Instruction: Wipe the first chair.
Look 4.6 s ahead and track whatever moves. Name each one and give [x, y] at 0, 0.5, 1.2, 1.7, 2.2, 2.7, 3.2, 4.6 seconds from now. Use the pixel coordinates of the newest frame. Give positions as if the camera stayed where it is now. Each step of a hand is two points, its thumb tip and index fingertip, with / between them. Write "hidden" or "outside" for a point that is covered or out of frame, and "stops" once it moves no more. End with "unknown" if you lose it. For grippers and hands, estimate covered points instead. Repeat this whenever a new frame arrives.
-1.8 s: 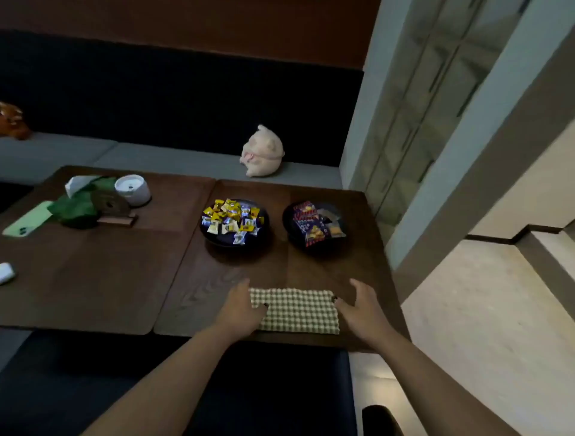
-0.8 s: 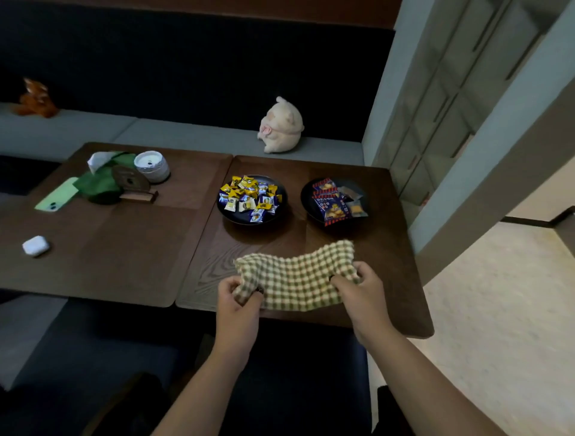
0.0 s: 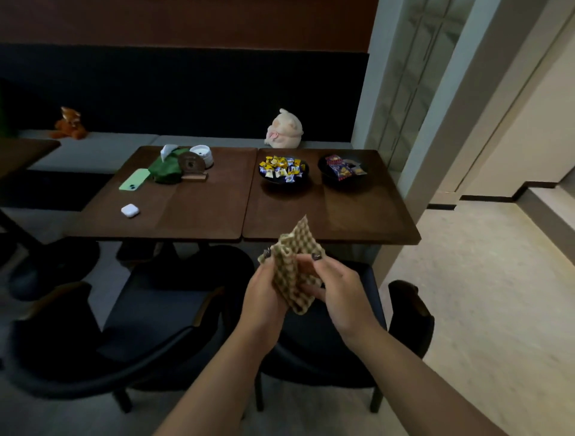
green and white checkered rag: [295, 265] [382, 318] [475, 291] [413, 306] [405, 311] [397, 296] [421, 302] [426, 301]
left hand: [274, 254]/[298, 252] [369, 306]/[382, 301] [418, 314]/[411, 308] [400, 320]/[386, 312] [405, 316]/[404, 320] [427, 313]/[420, 325] [439, 323]/[423, 322] [412, 346]/[424, 330]
right hand: [311, 260]/[291, 260] [388, 322]/[406, 299] [476, 298]/[469, 279] [418, 312]/[406, 310] [409, 310]/[402, 314] [396, 289]/[402, 297] [418, 299]/[417, 309] [419, 309]/[411, 294]

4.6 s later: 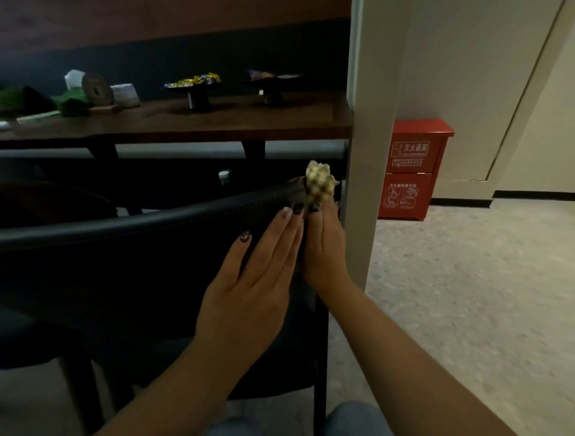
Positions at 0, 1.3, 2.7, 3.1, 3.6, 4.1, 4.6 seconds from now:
green and white checkered rag: [320, 184] [332, 307] [313, 200] [277, 187] [236, 190] [247, 180] [252, 172]
left hand: [278, 273]/[286, 220] [288, 334]/[294, 304] [292, 336]/[297, 315] [269, 318]/[284, 287] [210, 232]/[187, 218] [216, 254]/[203, 224] [201, 244]/[203, 218]
right hand: [309, 206]/[308, 190] [337, 297]/[331, 286] [322, 201]/[311, 185] [283, 160]/[279, 189] [247, 162]/[256, 198] [249, 166]/[241, 193] [212, 181]/[218, 194]

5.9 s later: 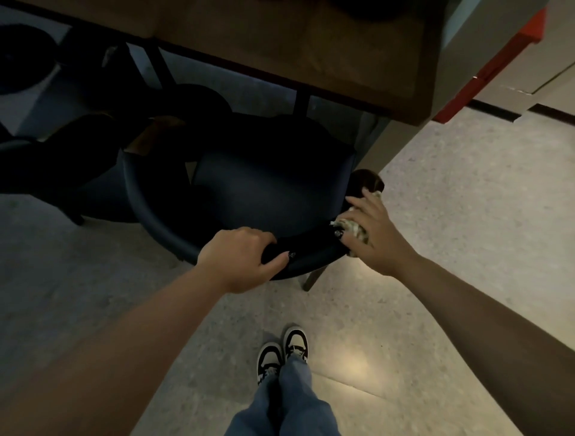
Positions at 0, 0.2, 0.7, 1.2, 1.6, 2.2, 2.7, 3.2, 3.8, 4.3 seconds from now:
green and white checkered rag: [353, 227] [353, 217] [355, 212] [325, 233] [344, 230] [343, 226] [332, 235] [290, 250] [170, 203] [128, 145]
left hand: [289, 252]/[276, 242] [289, 252]/[276, 239] [290, 253]/[273, 248] [277, 237]/[265, 249] [279, 242]/[266, 249] [279, 242]/[270, 244] [249, 220]/[251, 214] [210, 201]/[214, 171] [113, 170]/[134, 163] [116, 155]/[139, 156]
right hand: [340, 232]/[336, 220] [352, 223]/[339, 218] [348, 217]/[343, 211] [337, 229]/[324, 228] [338, 226]/[344, 206] [347, 215]/[346, 225] [317, 235]/[323, 222] [270, 252]/[283, 244] [135, 192]/[160, 184] [120, 146]/[134, 152]

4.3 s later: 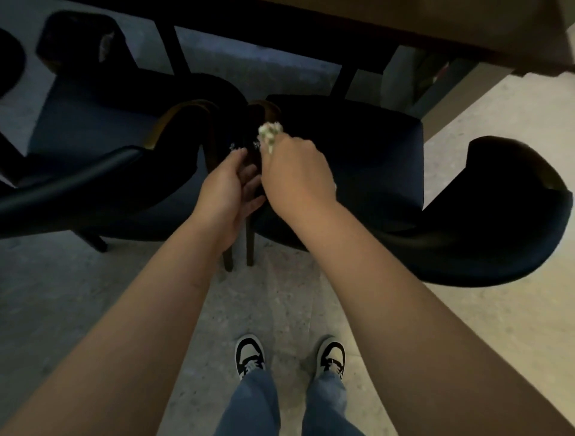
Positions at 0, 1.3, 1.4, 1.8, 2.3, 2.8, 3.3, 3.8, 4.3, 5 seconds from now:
green and white checkered rag: [270, 137] [302, 176] [302, 174] [320, 183] [316, 185] [341, 213] [348, 212] [348, 220] [378, 220] [428, 240]
left hand: [241, 154]/[253, 153] [267, 113]/[268, 130] [268, 114]/[267, 131] [270, 112]/[266, 130] [271, 111]/[264, 127] [270, 115]/[264, 132] [334, 154]/[332, 153] [342, 174]/[334, 177] [343, 171]/[335, 172] [409, 209]/[382, 225]
right hand: [268, 138]/[270, 146] [292, 172]/[288, 187] [296, 176]/[294, 191] [330, 196]/[304, 188] [312, 183]/[323, 205] [335, 203]/[348, 221] [357, 225]/[338, 205] [339, 212]/[349, 235] [380, 218]/[403, 236] [435, 241]/[426, 246]

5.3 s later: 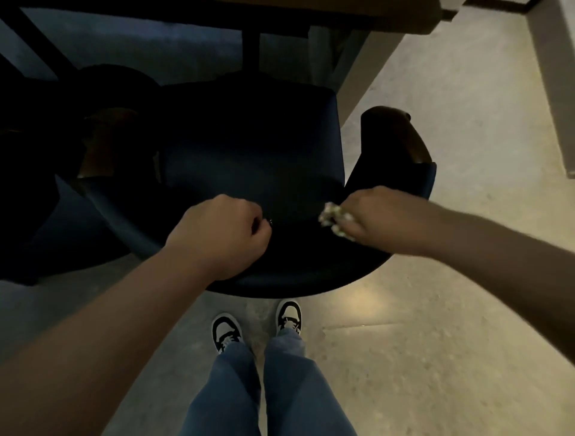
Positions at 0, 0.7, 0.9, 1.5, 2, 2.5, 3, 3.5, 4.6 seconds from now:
green and white checkered rag: [335, 219] [333, 190] [319, 202] [251, 216] [277, 247] [343, 193] [276, 224] [344, 196] [206, 234]
left hand: [267, 214]/[246, 232] [270, 212]/[250, 232] [272, 211]/[253, 229] [229, 226]/[227, 228] [229, 223]/[227, 228] [227, 222]/[226, 227] [228, 224]/[229, 226] [229, 223]/[230, 226] [104, 187]/[84, 159]
right hand: [329, 214]/[347, 227] [331, 191]/[344, 188] [320, 204]/[332, 201] [245, 220]/[262, 229] [275, 254]/[262, 238] [335, 188]/[358, 199] [285, 228]/[273, 227] [326, 189]/[339, 191] [204, 215]/[196, 228]

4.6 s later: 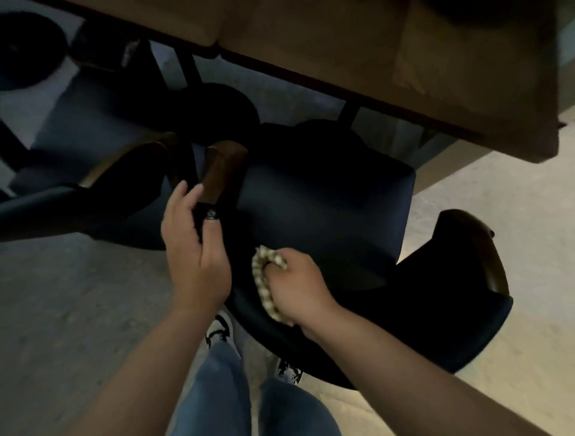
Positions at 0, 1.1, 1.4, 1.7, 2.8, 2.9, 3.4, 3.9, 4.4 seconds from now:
green and white checkered rag: [267, 281] [244, 149] [220, 160] [200, 175] [244, 151] [233, 152] [187, 187] [189, 243] [201, 265]
left hand: [209, 219]/[201, 190] [167, 157]/[216, 170] [160, 169]/[197, 172] [154, 175]/[186, 180] [175, 167]/[196, 176] [171, 166]/[194, 175] [148, 181]/[182, 187] [157, 255]/[195, 251] [161, 232]/[192, 230]
right hand: [271, 265]/[260, 272] [239, 133]/[230, 139] [197, 143]/[204, 153] [184, 172]/[203, 175] [240, 137]/[232, 139] [223, 135]/[221, 143] [181, 191]/[193, 196] [187, 288]/[189, 272] [185, 295]/[185, 277]

